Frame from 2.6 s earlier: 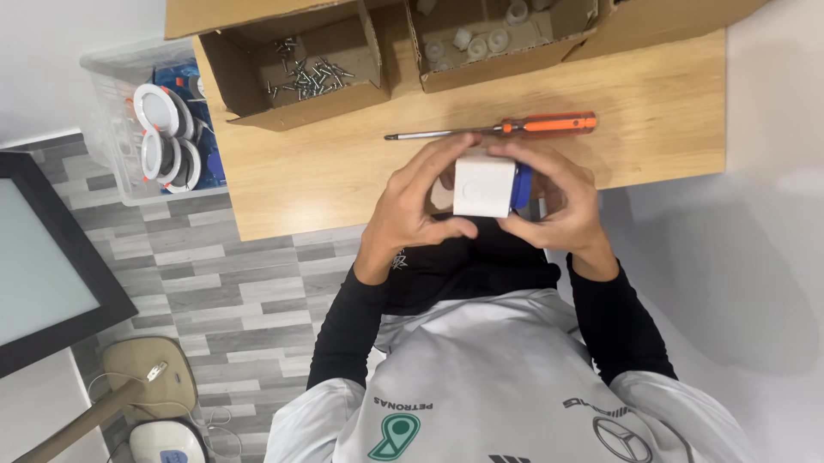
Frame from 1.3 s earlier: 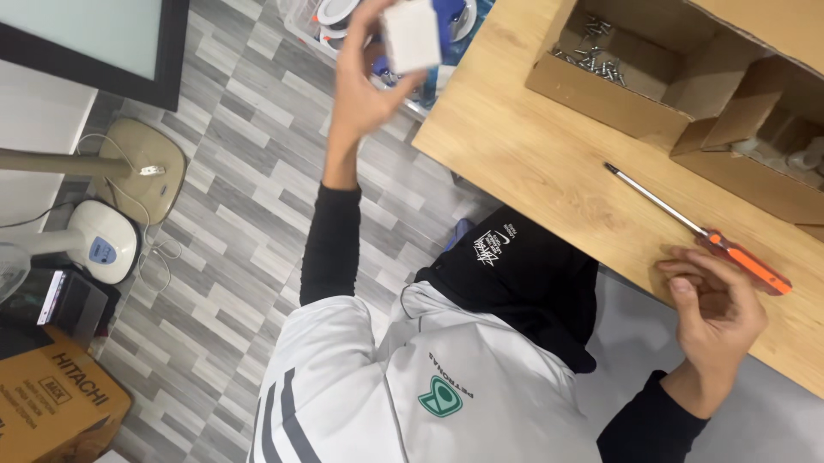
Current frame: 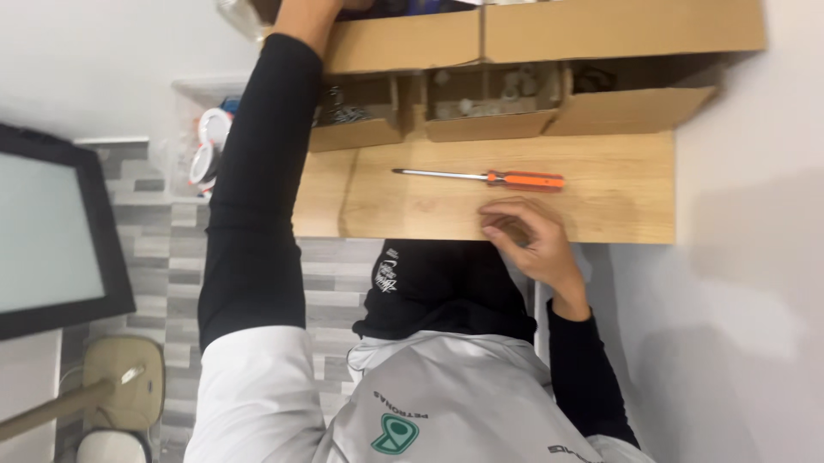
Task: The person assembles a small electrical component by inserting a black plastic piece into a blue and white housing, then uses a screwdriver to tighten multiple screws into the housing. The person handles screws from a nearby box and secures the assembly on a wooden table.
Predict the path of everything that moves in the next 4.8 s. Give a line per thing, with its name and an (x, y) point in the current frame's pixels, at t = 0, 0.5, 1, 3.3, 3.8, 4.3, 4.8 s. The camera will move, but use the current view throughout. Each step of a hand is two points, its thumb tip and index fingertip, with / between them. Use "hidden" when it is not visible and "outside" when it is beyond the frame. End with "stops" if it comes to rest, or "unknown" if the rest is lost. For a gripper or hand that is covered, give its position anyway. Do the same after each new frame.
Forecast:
blue socket insert with black core: hidden hidden (417, 151) (458, 208) (450, 222) (456, 214) (456, 214)
black plastic gasket ring: hidden hidden hidden hidden (494, 259) (462, 253) (448, 223)
right hand: (484, 226)/(482, 204) (498, 222)/(492, 204) (605, 76)/(633, 104) unknown

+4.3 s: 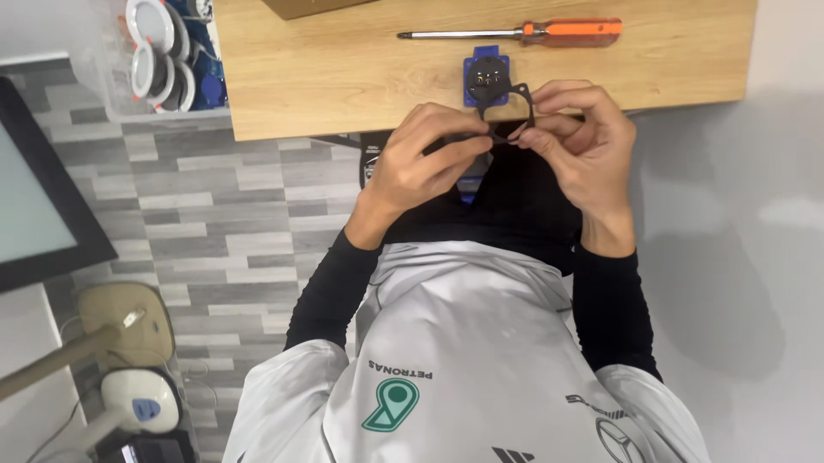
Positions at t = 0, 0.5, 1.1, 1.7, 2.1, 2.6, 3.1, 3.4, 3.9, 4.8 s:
black plastic gasket ring: (507, 113) (486, 75) (485, 61) (487, 60) (489, 63) (491, 67) (487, 73) (486, 81) (484, 72) (480, 73)
left hand: (479, 144)/(486, 143) (470, 95)/(478, 99) (472, 74)/(478, 81) (472, 71)/(480, 80) (471, 75)/(480, 79) (468, 79)/(475, 82) (481, 102)/(464, 79) (482, 108)/(472, 50) (487, 91)/(470, 42) (484, 93)/(469, 46)
right hand: (522, 131)/(543, 111) (504, 93)/(518, 71) (506, 75)/(503, 78) (507, 78)/(505, 79) (505, 78)/(506, 79) (506, 81)/(502, 87) (514, 90)/(506, 96) (511, 94)/(505, 100) (507, 92)/(503, 98) (499, 62)/(496, 56)

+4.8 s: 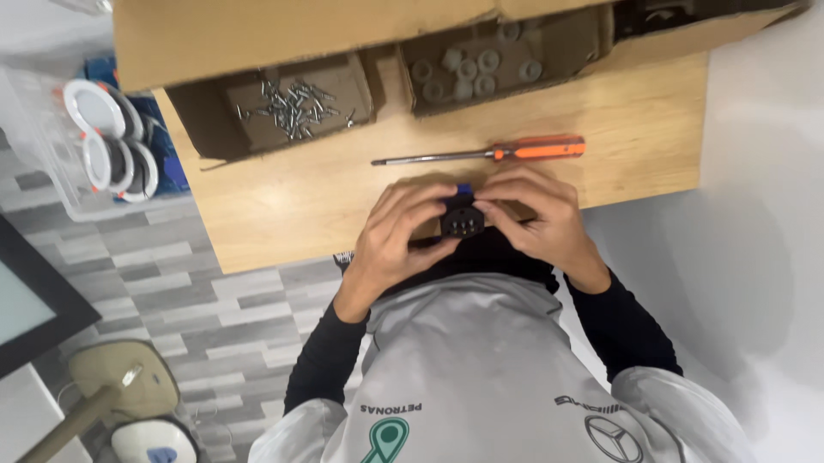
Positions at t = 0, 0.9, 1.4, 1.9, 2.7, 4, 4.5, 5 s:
blue socket insert with black core: (461, 215) (415, 230) (375, 236) (346, 234) (467, 229) (465, 221) (461, 214) (451, 221)
black plastic gasket ring: (461, 216) (417, 236) (378, 239) (348, 236) hidden hidden hidden hidden
white plastic housing: hidden hidden hidden (603, 5) (480, 206) (459, 221) (456, 215) (447, 220)
left hand: (467, 232)/(449, 202) (402, 228)/(394, 218) (351, 243)/(349, 242) (322, 251)/(299, 236) (477, 252)/(465, 219) (473, 241)/(473, 222) (467, 235)/(474, 215) (455, 240)/(454, 226)
right hand: (478, 199)/(474, 196) (434, 229)/(423, 222) unknown

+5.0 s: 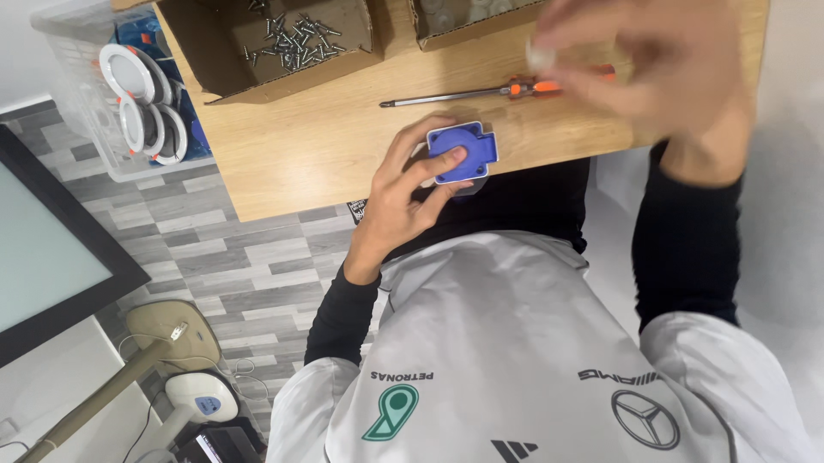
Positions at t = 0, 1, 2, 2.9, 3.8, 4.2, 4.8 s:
blue socket insert with black core: (461, 153) (469, 176) (470, 188) (456, 164) (457, 137) (465, 138) (466, 154)
white plastic housing: (457, 152) (471, 141) (470, 155) (451, 158) (457, 126) (459, 132) (457, 156)
small white grommet: (541, 57) (511, 149) hidden hidden hidden hidden hidden
orange-handled screwdriver: (505, 90) (505, 90) (505, 90) (518, 98) (378, 5) outside (604, 99)
small metal screw: hidden hidden hidden hidden hidden outside (368, 104)
left hand: (466, 176)/(464, 156) (471, 186)/(480, 181) (442, 217)/(457, 208) (457, 185)/(456, 161) (445, 144)/(459, 130) (461, 154)/(463, 135) (376, 188)/(322, 149)
right hand: (527, 86)/(539, 84) (499, 168)/(507, 148) (524, 161)/(523, 146) (561, 109)/(582, 84) (434, 27)/(457, 5) (487, 17)/outside (783, 150)/(740, 61)

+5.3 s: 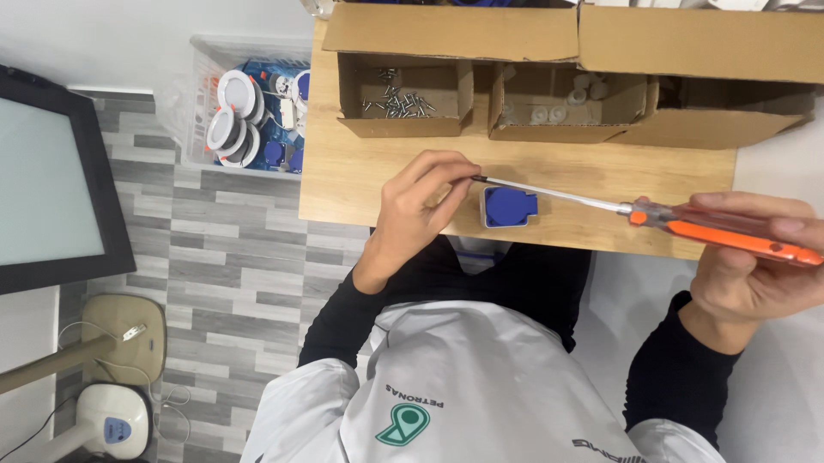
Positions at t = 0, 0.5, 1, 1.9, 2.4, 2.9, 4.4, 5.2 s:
orange-handled screwdriver: (644, 215) (647, 202) (647, 202) (668, 231) (636, 199) (624, 205) (615, 207) (617, 201)
small metal screw: (474, 177) (474, 171) (478, 185) (529, 232) (529, 202) hidden hidden hidden
left hand: (468, 174)/(474, 169) (473, 182)/(466, 173) (476, 193)/(463, 183) (518, 243)/(524, 204) (510, 232)/(527, 205) (505, 231)/(527, 204) (513, 233)/(527, 205) (516, 233)/(528, 203)
right hand: (736, 256)/(787, 220) (761, 232)/(739, 196) (768, 222)/(713, 200) (783, 214)/(747, 192) (665, 228)/(637, 160) (588, 229)/(614, 208) (590, 221)/(594, 183) (590, 226)/(619, 185)

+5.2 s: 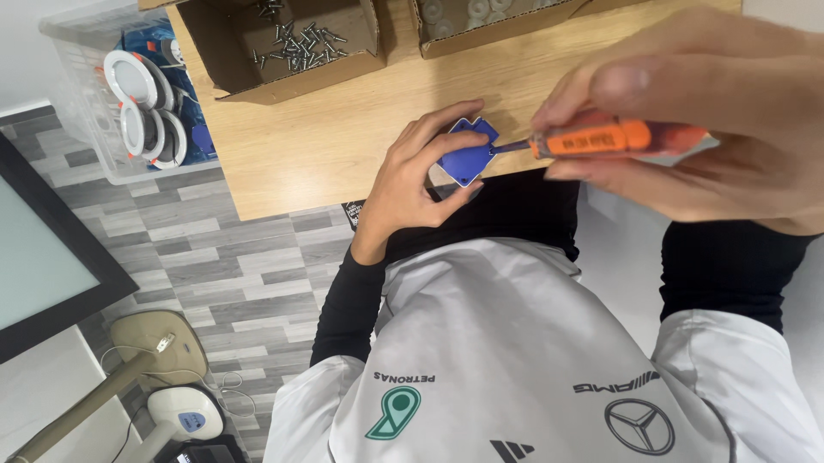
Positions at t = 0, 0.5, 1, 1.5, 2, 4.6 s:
white plastic housing: (453, 161) (453, 162) (455, 163) (453, 161) (456, 159) (454, 135)
orange-handled screwdriver: (586, 140) (576, 147) (574, 138) (571, 165) (570, 154) (553, 34)
left hand: (481, 177)/(485, 140) (483, 179)/(484, 142) (482, 180)/(485, 144) (483, 179)/(484, 143) (484, 178)/(485, 141) (485, 174)/(474, 114)
right hand: (558, 176)/(585, 118) (555, 184)/(579, 84) (500, 172)/(584, 82) (586, 178)/(564, 130) (539, 185)/(555, 123) (656, 4)/(621, 29)

